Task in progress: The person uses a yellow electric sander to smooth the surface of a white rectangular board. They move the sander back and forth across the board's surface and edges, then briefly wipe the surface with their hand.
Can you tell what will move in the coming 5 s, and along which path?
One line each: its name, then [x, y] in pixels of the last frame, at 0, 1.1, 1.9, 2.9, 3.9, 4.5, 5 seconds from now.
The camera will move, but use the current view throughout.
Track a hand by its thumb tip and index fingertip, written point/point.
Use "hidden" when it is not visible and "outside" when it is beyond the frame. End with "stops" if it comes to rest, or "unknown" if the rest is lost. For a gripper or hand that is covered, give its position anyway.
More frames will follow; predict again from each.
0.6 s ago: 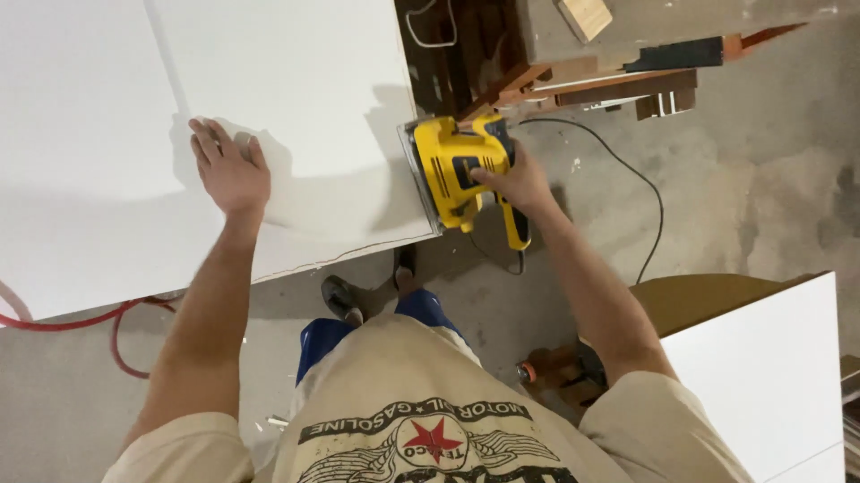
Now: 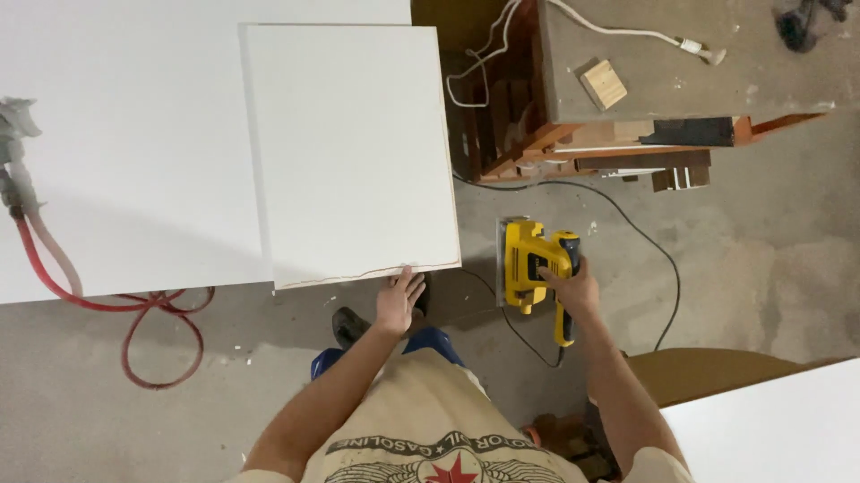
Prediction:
yellow electric sander: [533, 268] [518, 257] [486, 250] [473, 196] [468, 169] [452, 100] [464, 185]
white rectangular board: [352, 154] [259, 201] [297, 189] stops
left hand: [410, 265]/[401, 272] [177, 288]/[146, 300] [339, 177]/[326, 155] [365, 166]/[354, 146] stops
right hand: [538, 266]/[578, 258] [517, 256]/[557, 244] [493, 260]/[518, 224] [472, 198]/[498, 171] [463, 158]/[492, 141] [454, 93]/[479, 83] [467, 181]/[498, 160]

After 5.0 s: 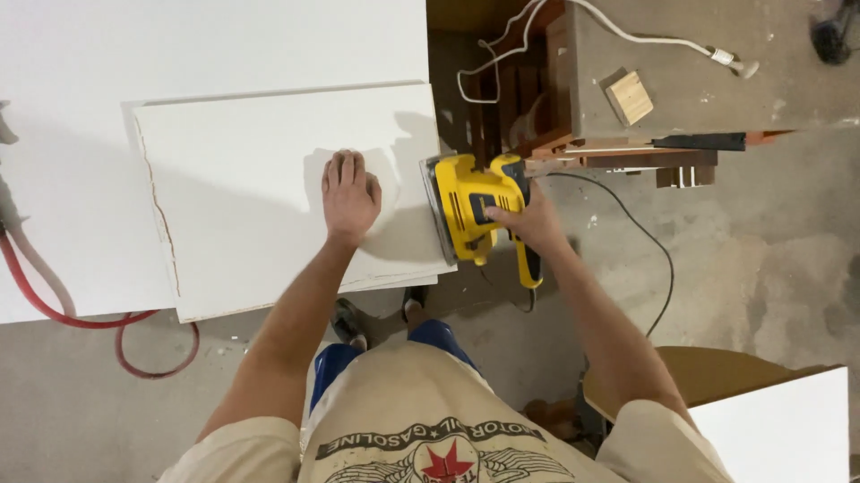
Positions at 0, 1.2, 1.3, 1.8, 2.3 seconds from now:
yellow electric sander: [478, 209] [489, 238] [488, 211] [480, 117] [491, 234]
right hand: [483, 209]/[514, 182] [491, 238]/[523, 220] [485, 208]/[515, 193] [490, 110]/[503, 103] [490, 236]/[517, 217]

